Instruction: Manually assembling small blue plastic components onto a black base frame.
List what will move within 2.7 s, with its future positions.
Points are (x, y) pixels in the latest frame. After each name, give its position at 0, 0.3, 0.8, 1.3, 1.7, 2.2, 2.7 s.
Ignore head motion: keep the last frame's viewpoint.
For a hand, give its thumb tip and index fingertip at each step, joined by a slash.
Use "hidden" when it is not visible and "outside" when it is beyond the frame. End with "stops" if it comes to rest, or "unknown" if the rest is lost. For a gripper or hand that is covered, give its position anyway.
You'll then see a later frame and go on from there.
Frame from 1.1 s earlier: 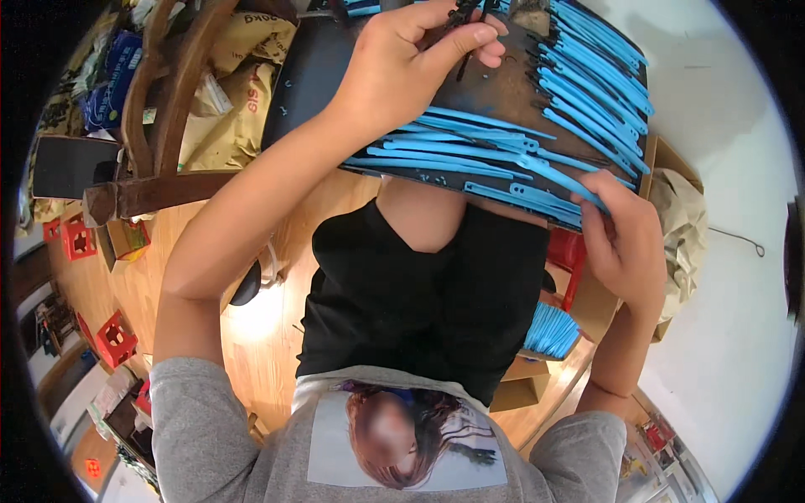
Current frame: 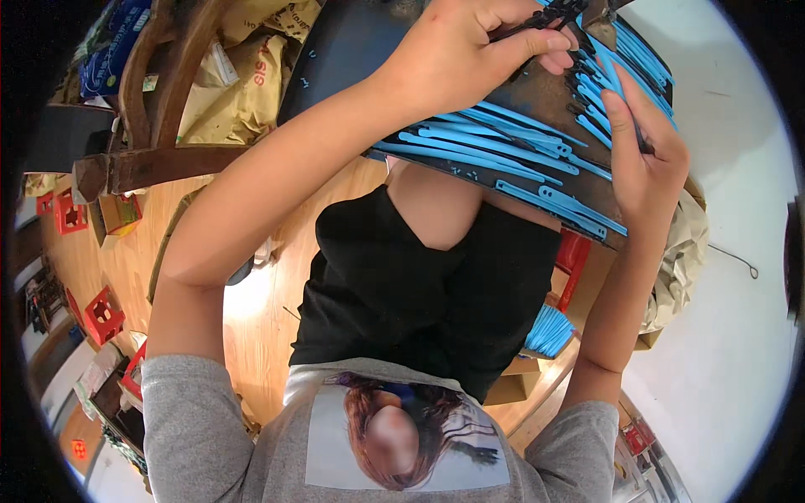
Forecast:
bunch of thin black plastic parts: (543, 21) (541, 19) (514, 10) outside (521, 30) (493, 22) (521, 15)
long blue plastic strip: (616, 86) (614, 83) (580, 59) (526, 101) (542, 122) stops
long blue plastic strip: (584, 210) (584, 210) (584, 210) (584, 210) (584, 210) (619, 189) (731, 240)
left hand: (561, 21)/(561, 30) (560, 15)/(557, 23) (533, 31)/(528, 36) outside outside outside (556, 56)/(560, 50)
right hand: (613, 101)/(616, 68) (616, 100)/(617, 68) (551, 65)/(558, 41) (500, 110)/(505, 85) (610, 213)/(609, 181) (629, 217)/(625, 191) (740, 282)/(736, 177)

